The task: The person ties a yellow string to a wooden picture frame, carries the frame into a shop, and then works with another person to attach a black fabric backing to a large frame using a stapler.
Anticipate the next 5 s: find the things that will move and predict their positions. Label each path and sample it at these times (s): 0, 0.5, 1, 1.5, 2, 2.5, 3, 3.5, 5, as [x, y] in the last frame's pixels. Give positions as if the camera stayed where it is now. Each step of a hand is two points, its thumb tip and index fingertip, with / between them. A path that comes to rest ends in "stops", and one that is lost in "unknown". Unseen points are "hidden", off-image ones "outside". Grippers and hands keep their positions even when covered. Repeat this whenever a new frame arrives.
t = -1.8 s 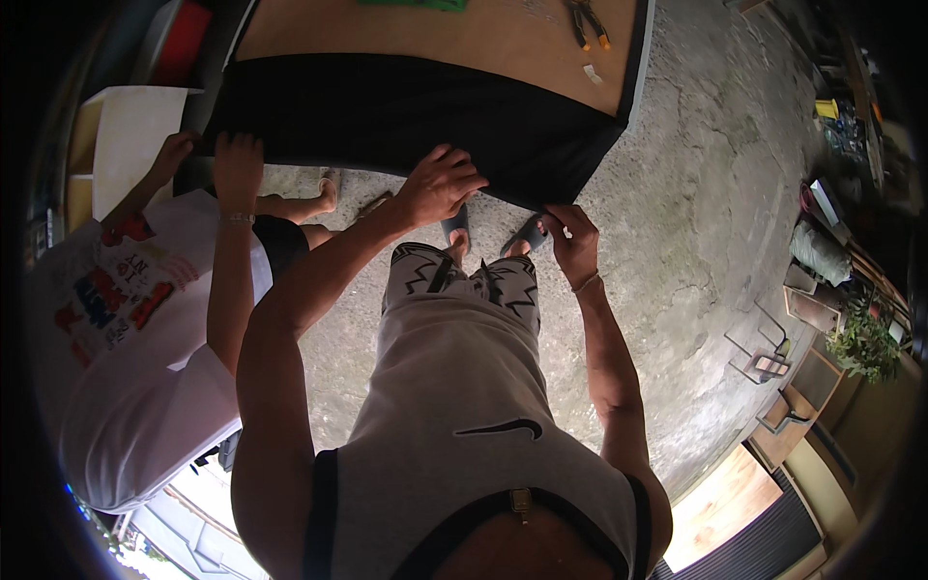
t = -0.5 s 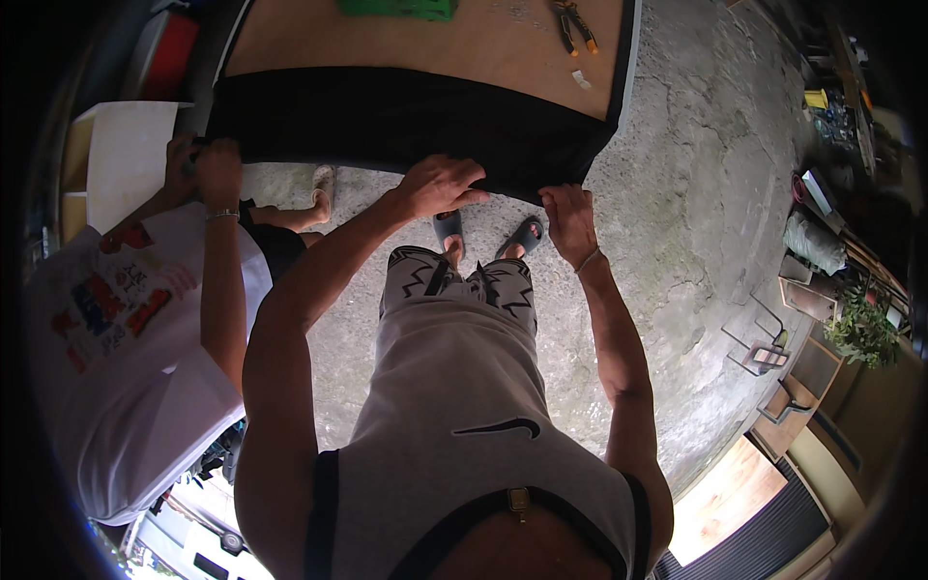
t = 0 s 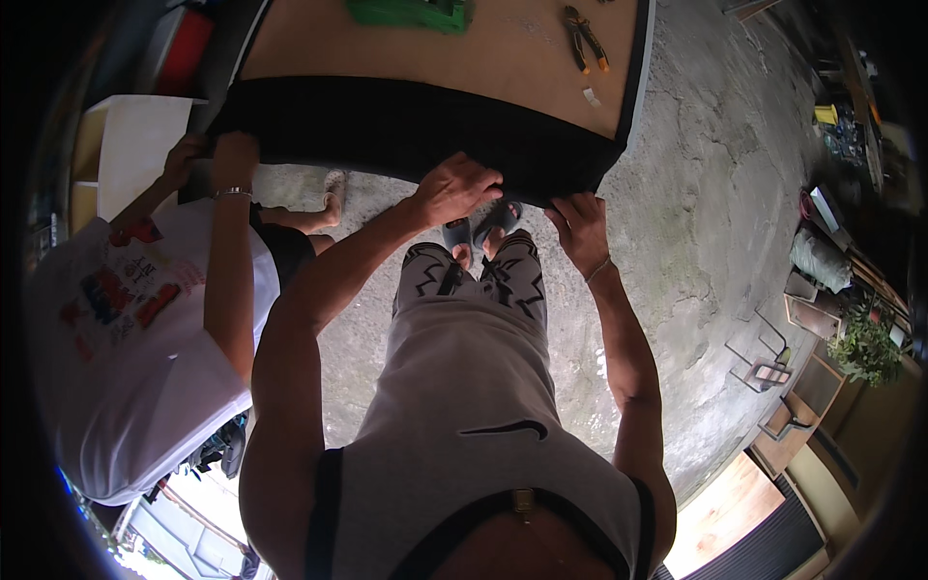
black fabric backing: [413, 125] [420, 123] [426, 120] [432, 127] [443, 123] [442, 124] [443, 121] [444, 119] [444, 104]
left hand: [495, 197]/[486, 190] [493, 196]/[479, 186] [494, 179]/[483, 177] [502, 198]/[488, 183] [522, 188]/[523, 175] [524, 180]/[518, 173] [527, 172]/[522, 166] [534, 177]/[533, 164] [556, 139]/[544, 133]
right hand: [547, 213]/[550, 202] [536, 212]/[542, 198] [540, 197]/[544, 189] [540, 208]/[547, 195] [541, 199]/[545, 183] [552, 197]/[555, 188] [553, 193]/[556, 175] [558, 181]/[558, 168] [565, 151]/[565, 138]

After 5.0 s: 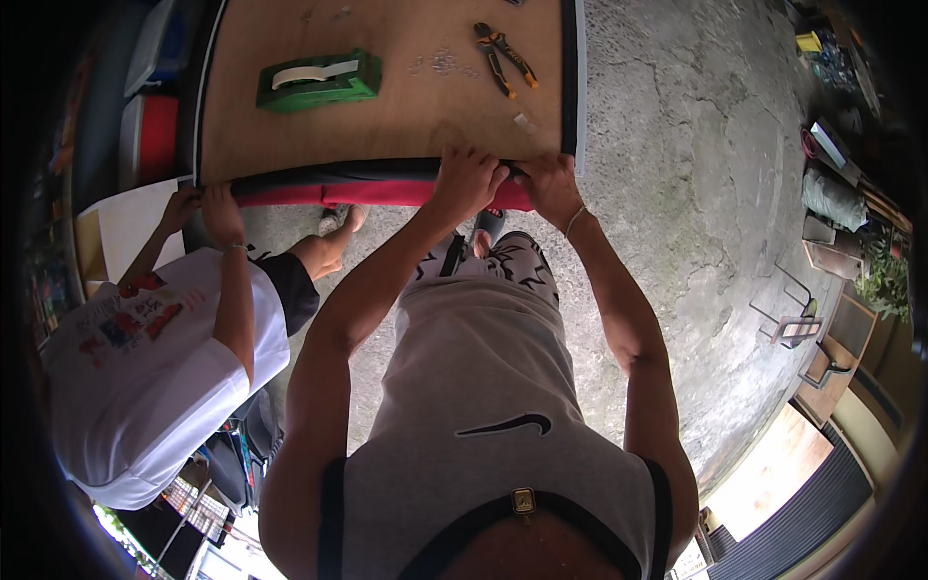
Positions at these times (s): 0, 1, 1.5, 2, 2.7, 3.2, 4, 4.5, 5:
black fabric backing: [383, 168] [379, 164] [374, 159] [374, 161] [373, 157] [354, 157] [360, 155] [379, 154] [390, 151]
left hand: [504, 173]/[491, 168] [496, 168]/[488, 158] [480, 162]/[469, 150] [495, 160]/[485, 150] [501, 157]/[495, 148] [437, 149]/[429, 141] [502, 163]/[500, 142] [512, 167]/[509, 148] [525, 155]/[517, 148]
right hand: [517, 181]/[516, 167] [520, 167]/[521, 157] [519, 161]/[521, 154] [511, 170]/[515, 155] [510, 166]/[514, 151] [515, 160]/[520, 145] [524, 165]/[528, 150] [558, 164]/[558, 154] [552, 158]/[554, 154]

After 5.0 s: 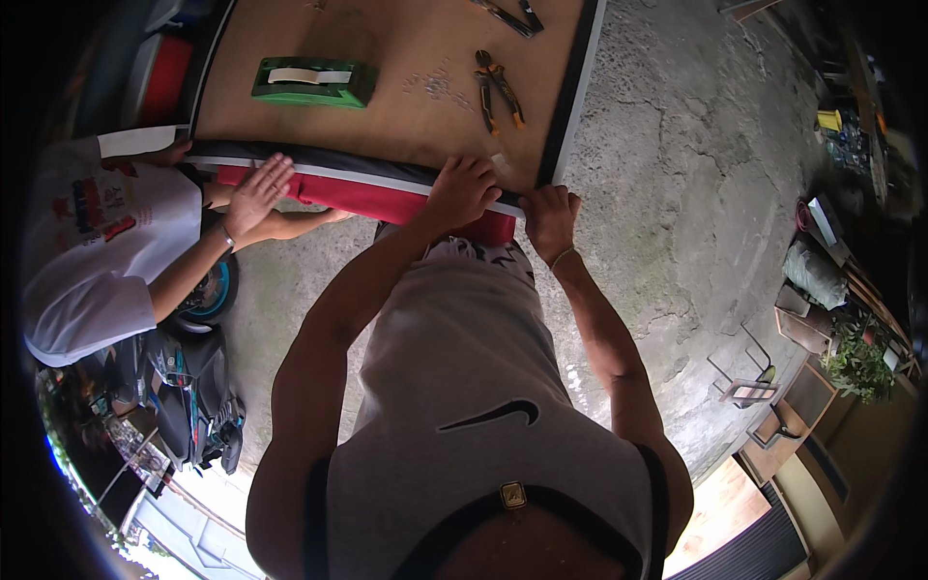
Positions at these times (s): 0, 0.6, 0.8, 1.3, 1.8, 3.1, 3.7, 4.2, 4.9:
black fabric backing: [370, 165] [348, 161] [346, 158] [366, 163] [364, 161] [363, 161] [353, 155] [328, 160] [326, 156]
left hand: [498, 194]/[492, 184] [495, 189]/[490, 180] [497, 189]/[498, 177] [509, 200]/[514, 188] [510, 196]/[512, 189] [483, 186]/[482, 172] [425, 154]/[410, 132] [396, 175]/[388, 161] [400, 165]/[387, 161]
right hand: [523, 202]/[527, 198] [522, 202]/[532, 196] [521, 198]/[551, 174] [524, 191]/[561, 163] [525, 203]/[532, 192] [503, 194]/[518, 191] [507, 193]/[523, 188] stops

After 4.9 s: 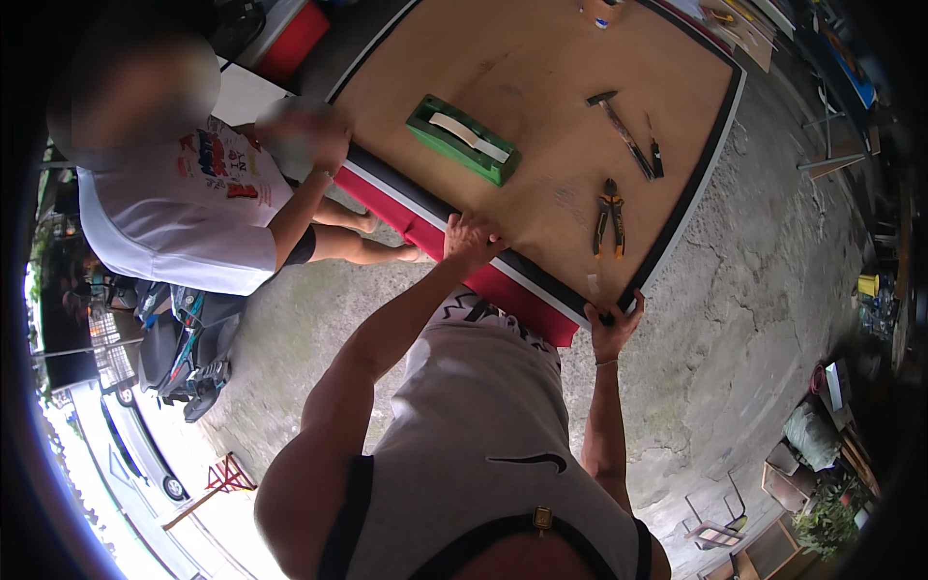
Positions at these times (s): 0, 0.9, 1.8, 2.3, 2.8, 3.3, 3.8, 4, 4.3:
black fabric backing: [442, 209] [481, 237] [472, 227] [472, 228] [475, 230] [481, 235] [478, 229] [468, 225] [457, 217]
left hand: [504, 247]/[494, 238] [475, 233]/[485, 226] [561, 289]/[560, 282] [564, 289]/[563, 285] [566, 291]/[574, 293] [580, 303]/[573, 291] [581, 299]/[577, 292] stops
right hand: [587, 309]/[600, 310] [586, 304]/[600, 307] [582, 305]/[588, 299] [584, 308]/[590, 307] [590, 323]/[601, 317] [594, 314]/[620, 307] [598, 320]/[603, 308] [590, 321]/[590, 308] [572, 311]/[590, 306]

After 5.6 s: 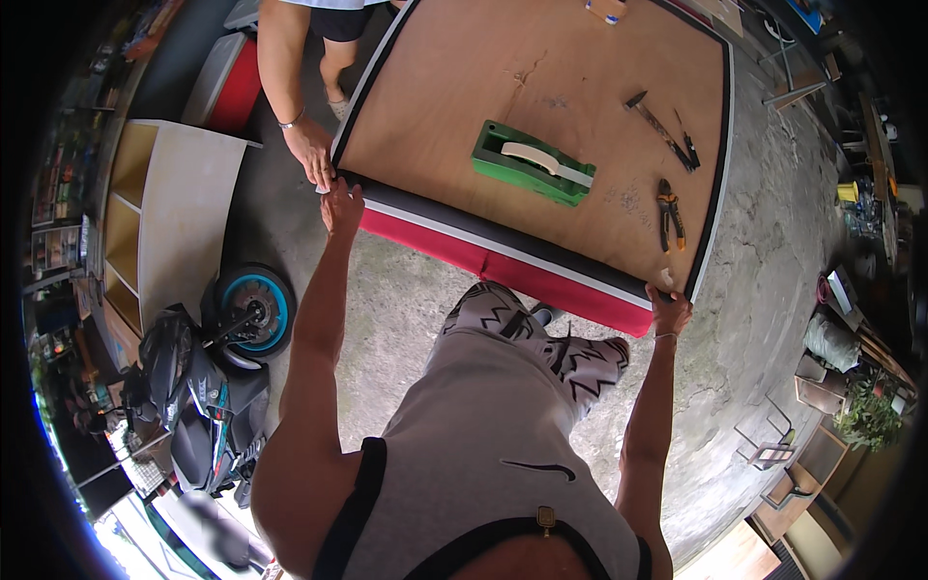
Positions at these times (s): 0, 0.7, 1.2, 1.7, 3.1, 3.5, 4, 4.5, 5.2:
left hand: [356, 186]/[342, 180] [360, 185]/[345, 181] [360, 184]/[340, 170] [360, 191]/[341, 173] [420, 305]/[410, 299] [417, 308]/[413, 307] [418, 308]/[415, 307] [414, 308]/[411, 307] [419, 222]/[397, 198]

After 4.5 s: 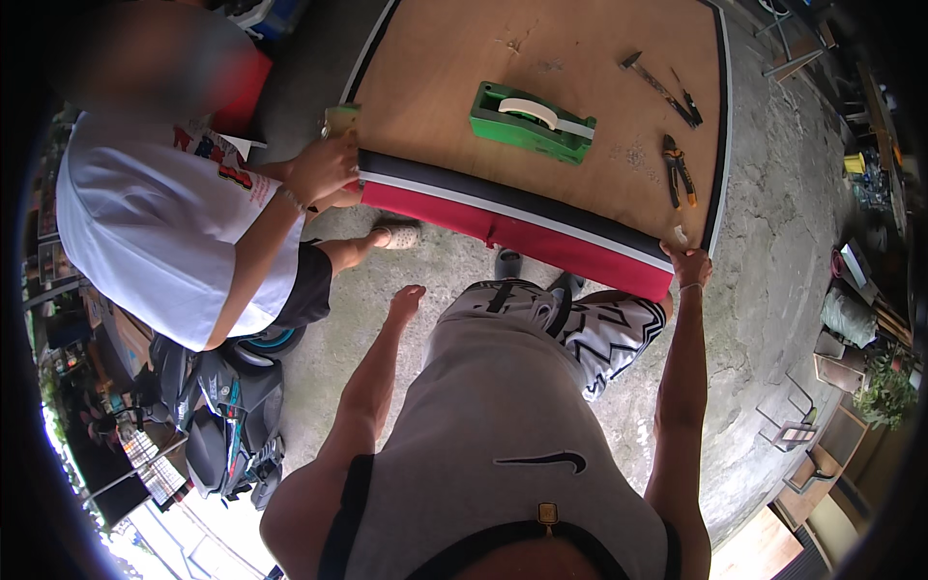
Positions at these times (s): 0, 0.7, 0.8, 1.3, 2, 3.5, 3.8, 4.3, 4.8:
black fabric backing: [503, 193] [502, 197] [502, 196] [502, 192] [501, 195] [518, 201] [538, 204] [554, 211] [555, 215]
left hand: [423, 289]/[421, 290] [422, 195]/[399, 173] [423, 191]/[399, 169] [456, 212]/[434, 186] [457, 219]/[435, 192] [456, 223]/[433, 192] [497, 246]/[485, 212] [617, 276]/[628, 248] [641, 281]/[655, 244]

